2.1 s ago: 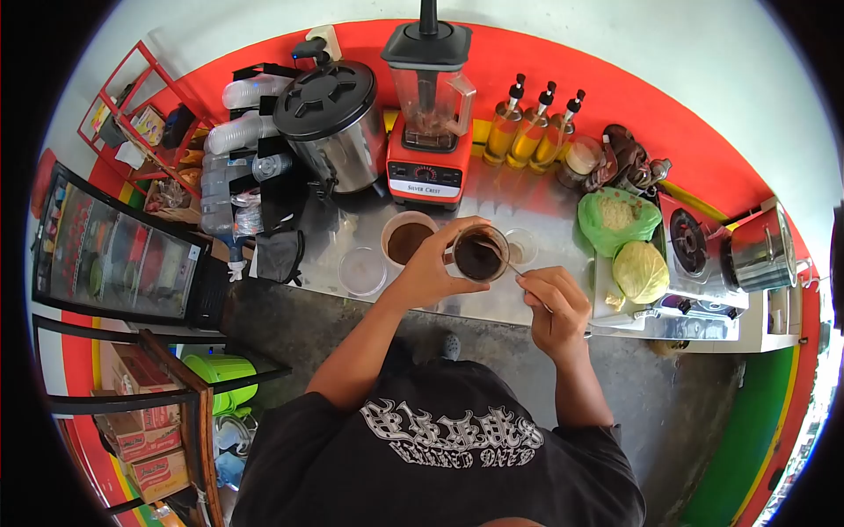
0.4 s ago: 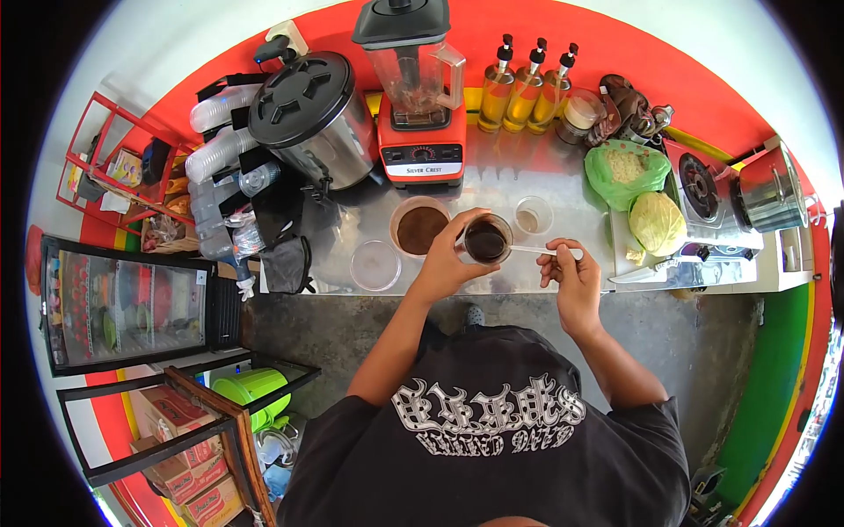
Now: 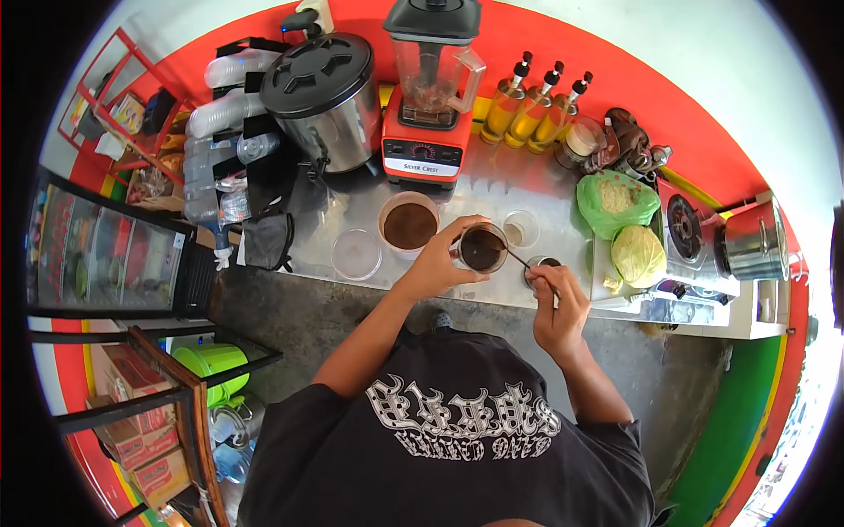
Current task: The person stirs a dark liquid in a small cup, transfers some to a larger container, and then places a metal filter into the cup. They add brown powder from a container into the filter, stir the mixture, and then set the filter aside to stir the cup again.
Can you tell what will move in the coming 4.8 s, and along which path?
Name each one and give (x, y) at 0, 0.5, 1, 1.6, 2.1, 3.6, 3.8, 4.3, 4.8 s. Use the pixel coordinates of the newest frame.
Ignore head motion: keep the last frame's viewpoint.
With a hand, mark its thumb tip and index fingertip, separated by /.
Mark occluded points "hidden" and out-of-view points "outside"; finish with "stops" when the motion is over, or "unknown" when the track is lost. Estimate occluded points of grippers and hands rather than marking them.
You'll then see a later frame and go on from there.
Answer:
metal spoon: (520, 260) (497, 269) (504, 250) (524, 253) (529, 242) (529, 245) (521, 239) (499, 257) (505, 269)
left hand: (487, 276)/(487, 218) (487, 271)/(487, 213) (486, 276)/(490, 218) (490, 270)/(493, 212) (494, 271)/(493, 213) (491, 271)/(492, 213) (487, 268)/(487, 211) (493, 271)/(492, 218) (482, 280)/(483, 235)
right hand: (536, 275)/(536, 265) (516, 295)/(508, 281) (525, 273)/(516, 258) (555, 246)/(540, 249) (561, 252)/(552, 247) (568, 242)/(551, 243) (545, 253)/(543, 247) (517, 268)/(516, 261) (530, 261)/(520, 262)

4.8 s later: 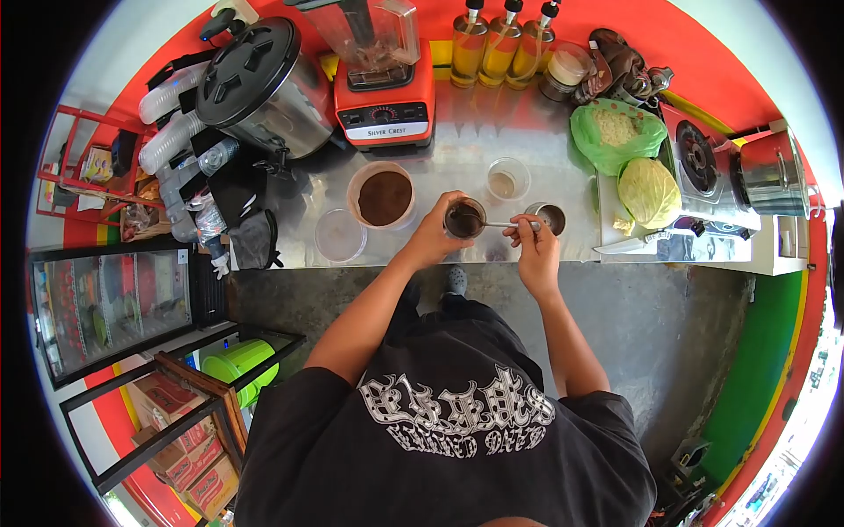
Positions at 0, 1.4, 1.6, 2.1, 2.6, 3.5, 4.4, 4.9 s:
metal spoon: (498, 224) (535, 180) (520, 182) (520, 185) (520, 185) (520, 185) (520, 185) (513, 183)
metal coffee filter cup: (549, 220) (549, 220) (549, 220) (549, 220) (554, 224) (473, 219) (471, 209) (471, 209)
metal filter press disc: hidden hidden hidden (555, 224) (555, 224) (476, 217) (476, 206) (470, 204)
left hand: (473, 242)/(467, 193) (484, 229)/(474, 164) (486, 226)/(478, 166) (527, 227)/(551, 198) (523, 232)/(546, 218) (456, 243)/(457, 181) (470, 212)/(469, 203) (465, 203)/(461, 197)
right hand: (522, 216)/(511, 218) (559, 179)/(553, 177) (537, 177)/(535, 174) (563, 218)/(577, 203) (549, 235)/(547, 240) (495, 233)/(494, 238) (512, 222)/(519, 222) (520, 180)/(529, 194)

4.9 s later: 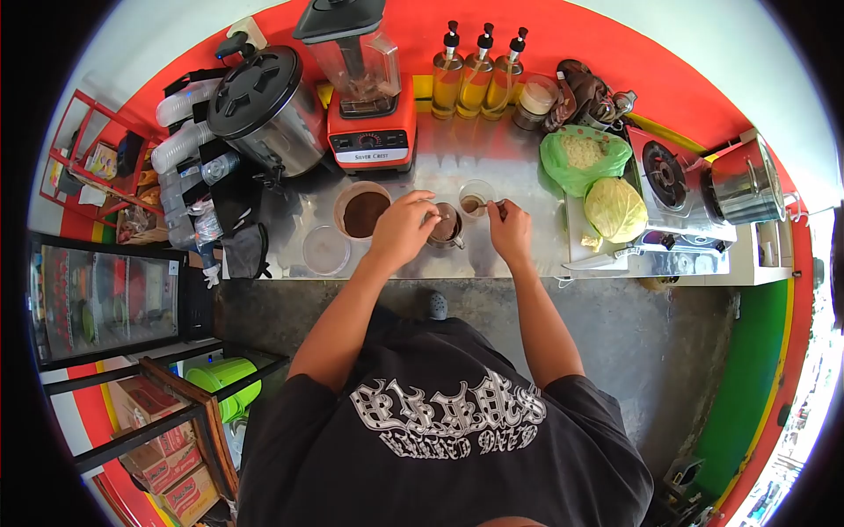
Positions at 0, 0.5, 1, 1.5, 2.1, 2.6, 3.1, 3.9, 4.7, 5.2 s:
metal spoon: (484, 204) (488, 201) (469, 186) (394, 200) (387, 208) (416, 203) (486, 230) (466, 219) (436, 200) (382, 209)
metal filter press disc: (440, 219) (375, 195) (335, 203) (334, 208) (331, 209) (342, 197) (391, 209) (407, 206) (346, 201) (319, 212)
left hand: (436, 218)/(433, 213) (364, 195)/(366, 188) (326, 200)/(329, 195) (324, 207)/(328, 203) (322, 204)/(328, 203) (332, 192)/(336, 190) (383, 204)/(382, 200) (398, 202)/(396, 197) (336, 198)/(337, 193) (310, 212)/(311, 207)
right hand: (488, 199)/(496, 212) (493, 198)/(492, 197) (489, 177)/(481, 174) (393, 185)/(393, 187) (389, 189)/(386, 194) (435, 192)/(428, 193) (517, 227)/(507, 227) (476, 214)/(475, 209) (453, 187)/(447, 189) (380, 200)/(381, 197)

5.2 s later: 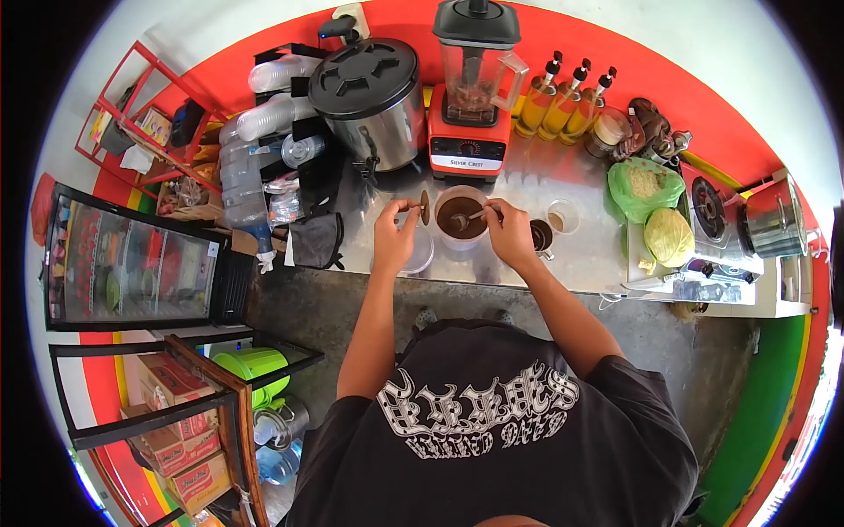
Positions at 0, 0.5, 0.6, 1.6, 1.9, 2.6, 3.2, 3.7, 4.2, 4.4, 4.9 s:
metal spoon: (477, 215) (480, 216) (484, 215) (557, 218) (567, 228) (566, 237) (596, 217) (573, 218) stops
metal filter press disc: (425, 208) (425, 211) (426, 211) (482, 206) (500, 210) (525, 217) (541, 231) stops
left hand: (416, 207)/(415, 202) (418, 208)/(416, 204) (419, 208)/(417, 203) (473, 204)/(471, 200) (489, 207)/(488, 203) (518, 216)/(514, 209) (537, 232)/(535, 225) (533, 236)/(533, 229) (533, 237)/(533, 231) (530, 238)/(532, 231) (470, 206)/(469, 191)
right hand: (488, 205)/(486, 202) (500, 202)/(494, 204) (505, 201)/(498, 203) (590, 211)/(582, 211) (588, 220)/(583, 219) (577, 237)/(576, 232) (617, 214)/(612, 213) (587, 212)/(586, 212) (591, 215)/(598, 211) (601, 217)/(608, 216) (557, 239)/(561, 235)

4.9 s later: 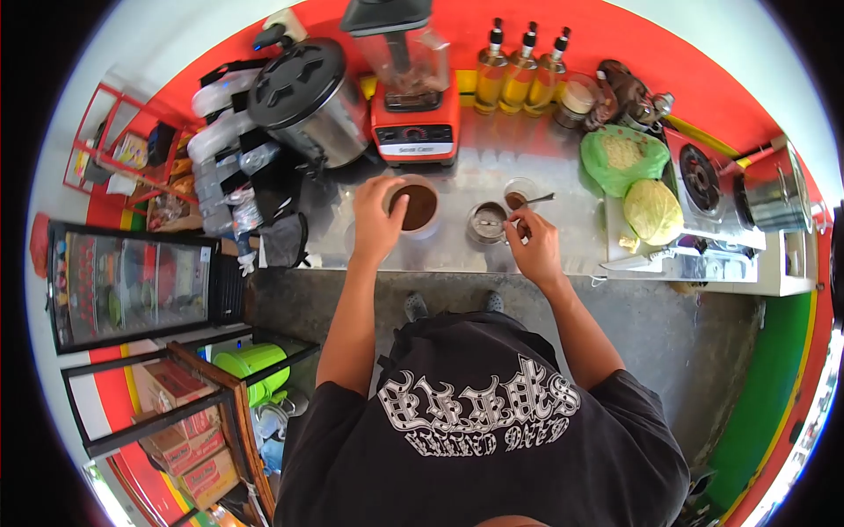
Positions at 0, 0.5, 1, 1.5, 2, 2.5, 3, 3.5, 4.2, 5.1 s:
round clear plastic lid: (370, 238) (373, 236) (367, 211) (410, 206) (402, 205) (405, 211) stops
left hand: (408, 197)/(404, 182) (386, 257)/(355, 215) (373, 247)/(340, 180) (408, 239)/(391, 166) (416, 239)/(388, 184) (419, 242)/(390, 191) (420, 244)/(394, 191) stops
right hand: (507, 224)/(513, 219) (415, 225)/(417, 219) (400, 215)/(399, 184) (416, 241)/(408, 169) (407, 234)/(392, 168) (407, 238)/(396, 173) (408, 237)/(394, 175) (403, 239)/(402, 174) (436, 237)/(377, 204) (424, 246)/(385, 196)

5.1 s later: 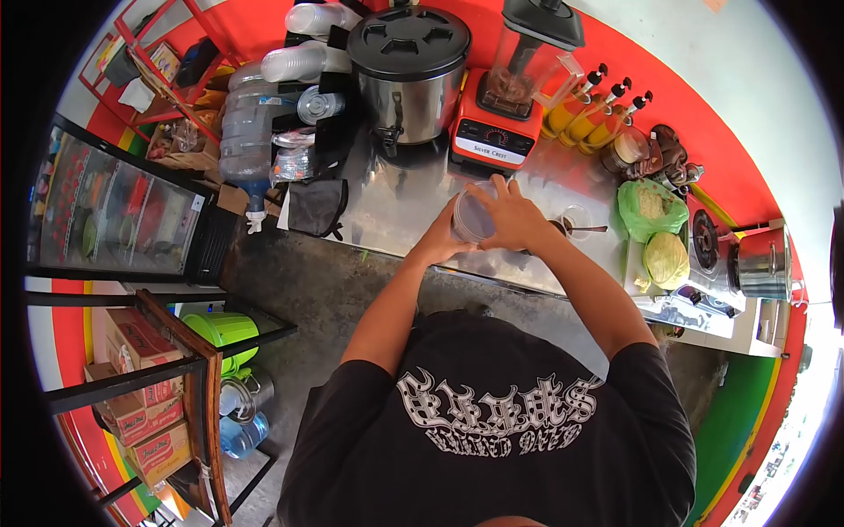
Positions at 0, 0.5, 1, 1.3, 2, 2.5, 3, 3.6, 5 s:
small glass cup: hidden hidden (543, 246) (538, 249) (540, 263) (534, 266) (530, 269) (532, 265) (537, 261)
metal coffee filter cup: (557, 229) (557, 229) (557, 229) (560, 238) (562, 250) (551, 251) (545, 256) (550, 254) (561, 250)
metal filter press disc: hidden hidden (550, 239) (547, 240) (547, 251) (540, 254) (537, 257) (542, 255) (552, 251)
left hand: (476, 248)/(466, 190) (468, 236)/(452, 209) (512, 270)/(512, 235) (536, 262)/(534, 220) (545, 268)/(539, 245) (535, 274)/(535, 250) (531, 274)/(532, 245) (529, 268)/(528, 239) (535, 273)/(532, 240)
right hand: (490, 247)/(465, 188) (505, 232)/(522, 173) (561, 260)/(570, 256) (557, 255)/(561, 254) (556, 262)/(553, 273) (553, 264)/(549, 278) (554, 264)/(548, 279) (554, 264)/(548, 279) (563, 259)/(554, 275)

